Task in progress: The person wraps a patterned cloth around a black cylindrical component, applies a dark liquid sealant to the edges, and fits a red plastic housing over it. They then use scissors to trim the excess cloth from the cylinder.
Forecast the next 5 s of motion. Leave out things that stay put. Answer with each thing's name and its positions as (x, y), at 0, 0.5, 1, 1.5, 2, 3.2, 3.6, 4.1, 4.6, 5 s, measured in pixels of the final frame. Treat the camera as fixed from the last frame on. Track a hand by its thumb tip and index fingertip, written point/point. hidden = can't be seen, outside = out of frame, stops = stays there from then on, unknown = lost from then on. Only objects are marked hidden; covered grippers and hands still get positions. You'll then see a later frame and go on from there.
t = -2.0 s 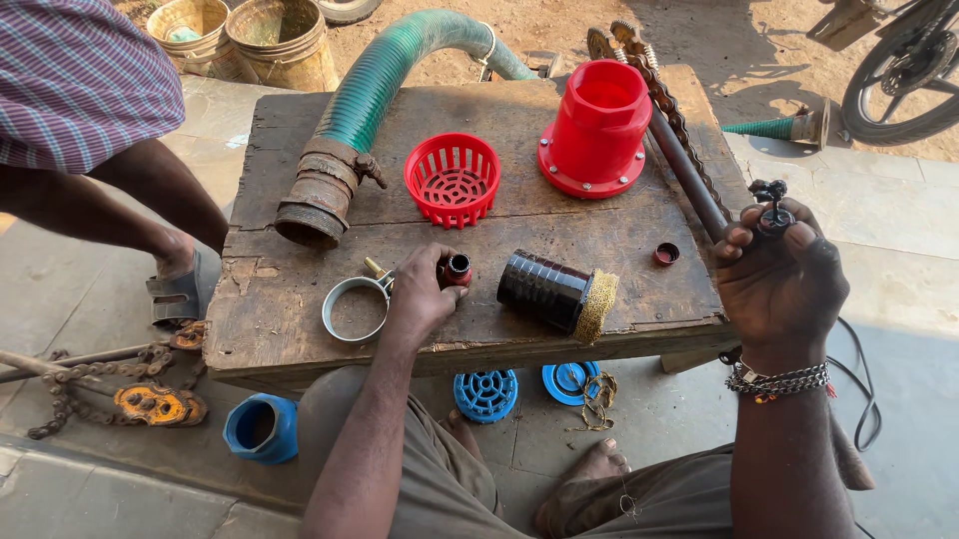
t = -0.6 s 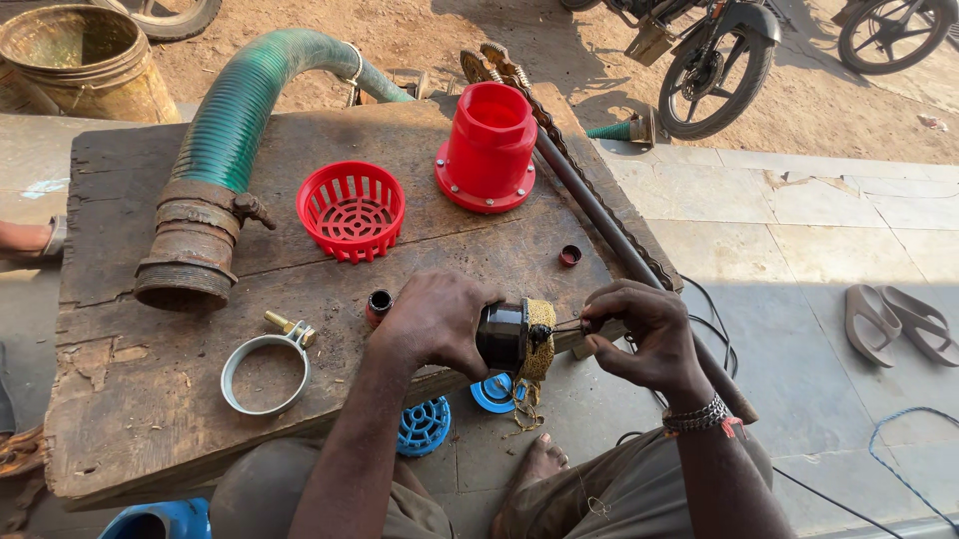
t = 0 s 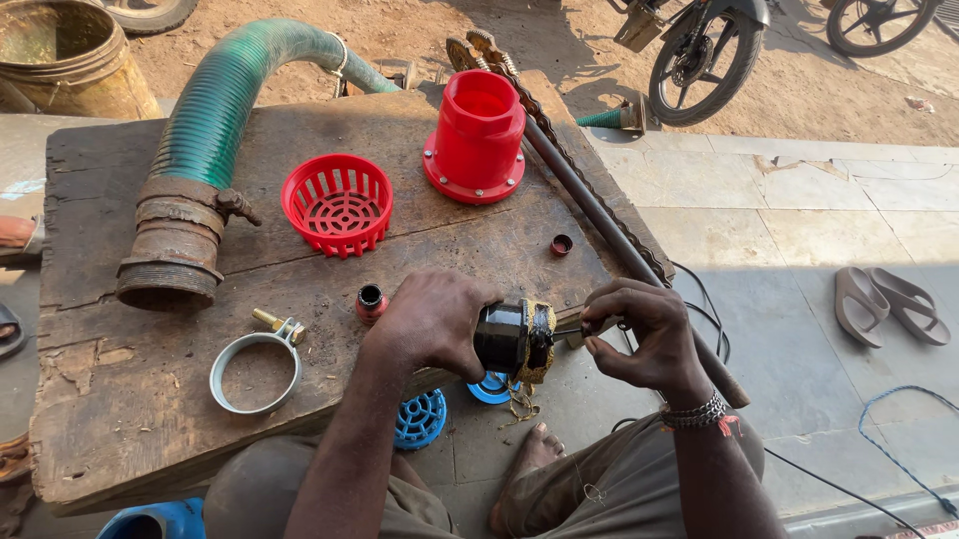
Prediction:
black cylindrical pipe fitting with cloth-wrapped end: (509, 338) (511, 341) (505, 329) (503, 325) (505, 334) (504, 344) (511, 353) (511, 356) (515, 362) (522, 356)
sealant applicator dauber: (566, 331) (566, 311) (560, 345) (556, 364) (561, 332) (561, 335) (568, 317) (608, 279) (571, 342) (578, 342)
left hand: (469, 371)/(482, 325) (476, 379)/(489, 323) (469, 369)/(487, 311) (470, 370)/(477, 314) (468, 376)/(472, 324) (468, 388)/(480, 337) (471, 395)/(482, 347) (467, 395)/(478, 345) (470, 398)/(489, 347) (491, 369)/(530, 311)
right hand: (588, 341)/(586, 321) (580, 320)/(577, 302) (565, 360)/(564, 343) (577, 372)/(577, 349) (581, 347)/(586, 324) (565, 346)/(566, 329) (580, 327)/(580, 309) (629, 291)/(635, 272) (590, 351)/(590, 332) (576, 340)/(577, 324)

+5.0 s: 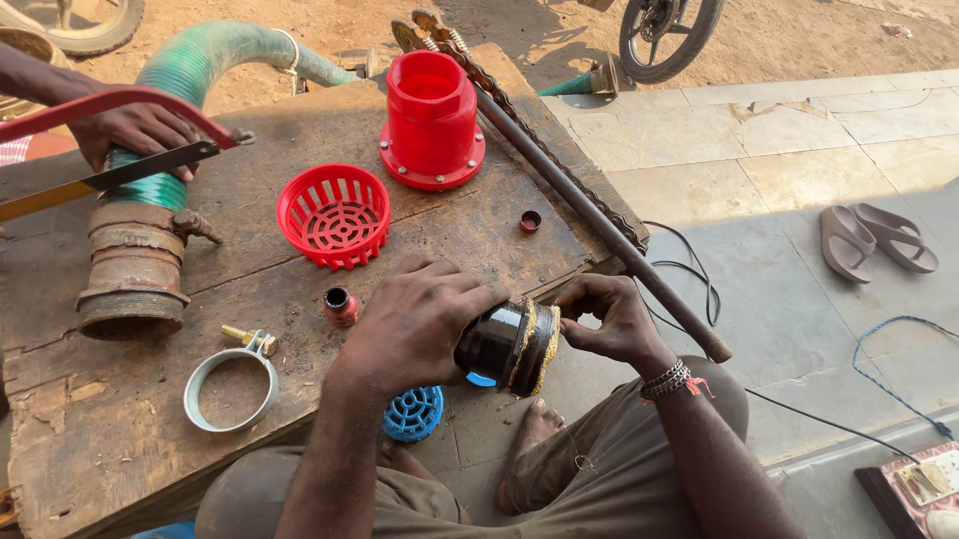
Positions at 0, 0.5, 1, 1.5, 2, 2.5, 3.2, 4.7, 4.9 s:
black cylindrical pipe fitting with cloth-wrapped end: (505, 344) (515, 319) (520, 325) (523, 337) (514, 326) (498, 307) (487, 302) (481, 343) (476, 330)
sealant applicator dauber: (559, 324) (568, 323) (591, 317) (579, 294) (569, 305) (550, 319) (555, 297) (539, 322) (539, 360)
left hand: (474, 361)/(505, 298) (484, 304)/(513, 274) (485, 303)/(522, 285) (499, 322)/(526, 295) (484, 306)/(509, 286) (488, 314)/(496, 264) (468, 352)/(470, 278) (446, 395)/(472, 298) (442, 383)/(453, 276)
right hand: (561, 321)/(561, 304) (587, 328)/(585, 309) (610, 321)/(608, 301) (598, 299)/(596, 283) (580, 315)/(579, 297) (562, 332)/(566, 313) (573, 308)/(579, 286) (540, 331)/(541, 316) (539, 372)/(541, 354)

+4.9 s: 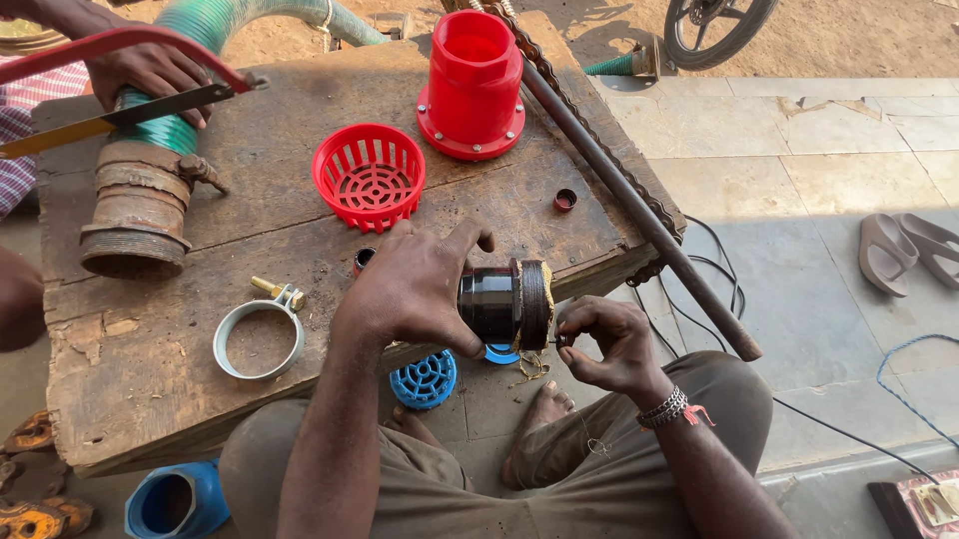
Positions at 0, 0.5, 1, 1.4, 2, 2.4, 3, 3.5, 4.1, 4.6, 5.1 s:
black cylindrical pipe fitting with cloth-wrapped end: (502, 304) (508, 315) (501, 314) (512, 328) (514, 329) (532, 308) (548, 295) (568, 303) (563, 303) (548, 297) (536, 232)
sealant applicator dauber: (562, 340) (570, 294) (551, 355) (572, 303) (582, 256) (594, 307) (631, 290) (606, 258) (613, 267) (588, 261) (634, 241)
left hand: (464, 353)/(483, 248) (469, 360)/(487, 250) (469, 357)/(483, 256) (471, 367)/(497, 261) (465, 368)/(522, 231) (494, 340)/(551, 228) (508, 280)/(548, 250) (519, 294)/(564, 272) (516, 282)/(555, 272) (511, 286)/(557, 263) (521, 276)/(481, 169)
right hand: (561, 352)/(563, 334) (579, 312)/(588, 291) (566, 366)/(569, 346) (575, 313)/(581, 297) (600, 272)/(607, 257) (615, 319)/(616, 298) (654, 303)/(661, 285) (624, 269)/(631, 256) (628, 280)/(634, 266) (608, 273)/(615, 264) (657, 256)/(655, 251)

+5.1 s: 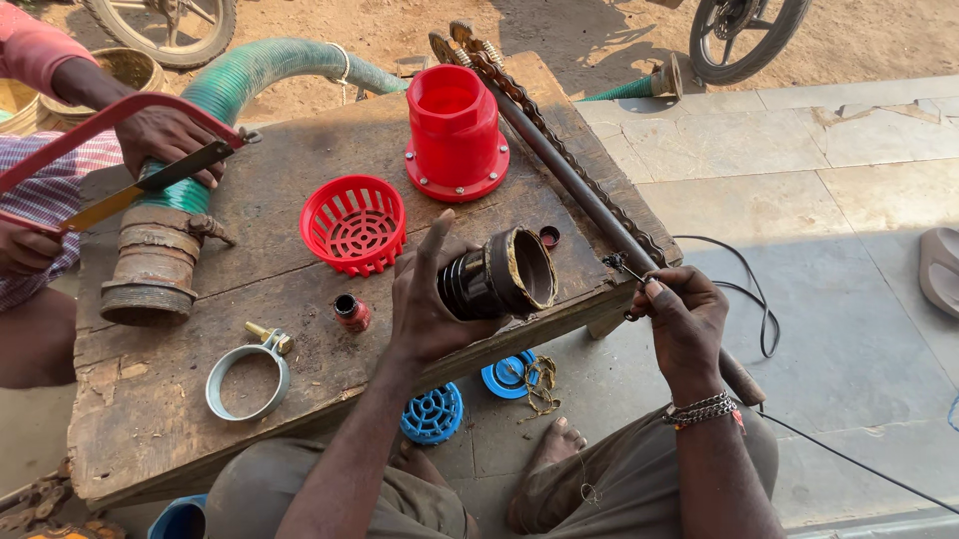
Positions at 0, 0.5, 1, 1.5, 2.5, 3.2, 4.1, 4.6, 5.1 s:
black cylindrical pipe fitting with cloth-wrapped end: (496, 277) (496, 194) (514, 183) stops
small red sealant bottle: (352, 313) (352, 313) (352, 313) (352, 313) (465, 342) (460, 347) (407, 325) (398, 327) (398, 327)
sealant applicator dauber: (629, 271) (643, 266) (653, 263) (635, 272) (491, 342) (511, 333) (495, 318) (510, 297) (658, 290)
left hand: (502, 314)/(447, 216) (534, 221)/(459, 176) (547, 228)/(465, 177) (379, 324)/(304, 293) (462, 352)/(461, 318) (483, 366)/(461, 325) (442, 339)/(405, 314) (430, 330)/(344, 290) (477, 149)/(371, 91)
right hand: (654, 286)/(652, 280) (666, 280)/(665, 273) (678, 284)/(677, 278) (659, 288)/(656, 287) (497, 359)/(495, 335) (531, 343)/(531, 323) (523, 323)/(505, 335) (537, 305)/(520, 313) (684, 312)/(671, 288)

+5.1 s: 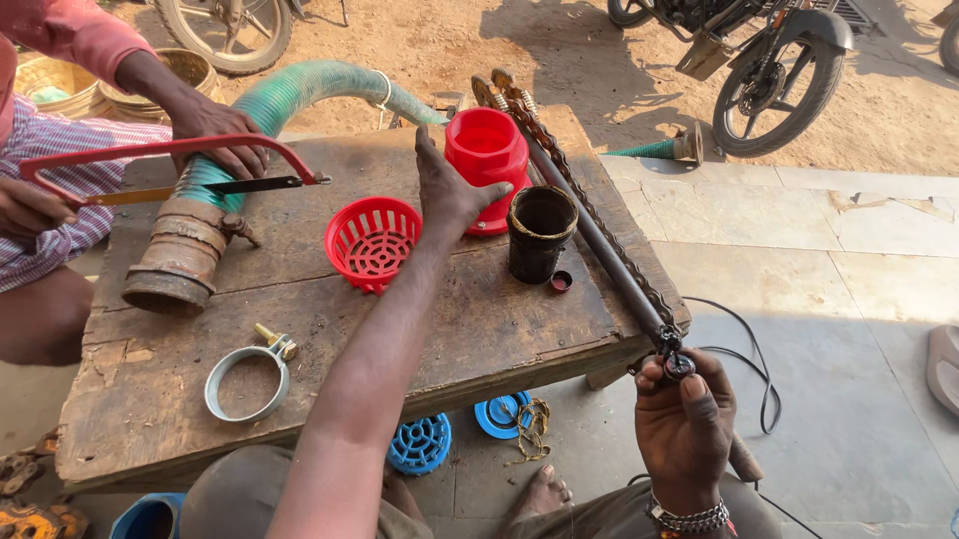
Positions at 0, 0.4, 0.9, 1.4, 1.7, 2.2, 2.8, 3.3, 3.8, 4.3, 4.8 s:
sealant applicator dauber: (673, 355) (688, 346) (726, 349) (630, 392) (622, 376) (609, 385) (589, 414) (617, 378) (614, 389) (591, 424) (598, 404)
red plastic valve housing: (485, 165) (495, 157) (497, 210) (529, 336) stops
left hand: (512, 187)/(421, 120) (527, 168)/(456, 123) (510, 267)/(465, 149) (547, 391)/(594, 316) (548, 400)/(599, 323) (545, 402)/(599, 324) stops
right hand: (697, 381)/(686, 354) (711, 377)/(700, 350) (751, 382)/(741, 355) (651, 414)/(661, 396) (626, 403)/(627, 396) (616, 410)/(621, 400) (601, 436)/(606, 418) (623, 405)/(630, 394) (614, 409)/(625, 396) (606, 435)/(614, 419) (611, 433)/(619, 412)

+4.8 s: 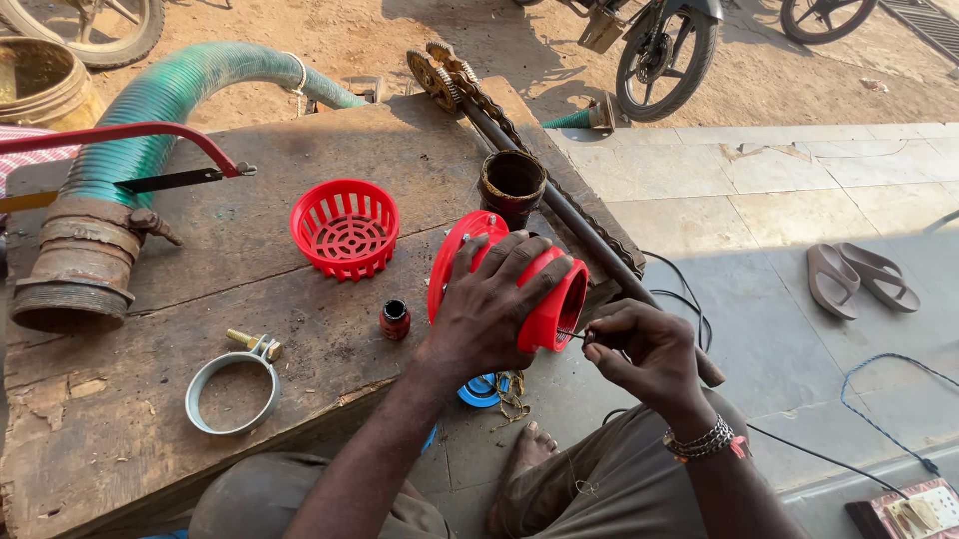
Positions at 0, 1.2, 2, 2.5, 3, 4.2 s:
sealant applicator dauber: (575, 334) (582, 328) (597, 297) (571, 347) (638, 312) (390, 303)
red plastic valve housing: (506, 286) (509, 282) (511, 282) (512, 285) (505, 271) (14, 223)
left hand: (531, 347)/(567, 261) (531, 340)/(570, 256) (530, 334)/(574, 256) (527, 341)/(575, 264) (541, 329)/(528, 217) outside
right hand: (590, 356)/(594, 336) (589, 343)/(593, 331) (596, 314)/(605, 300) (581, 352)/(586, 334) (674, 331)/(668, 314) (404, 331)/(394, 313)

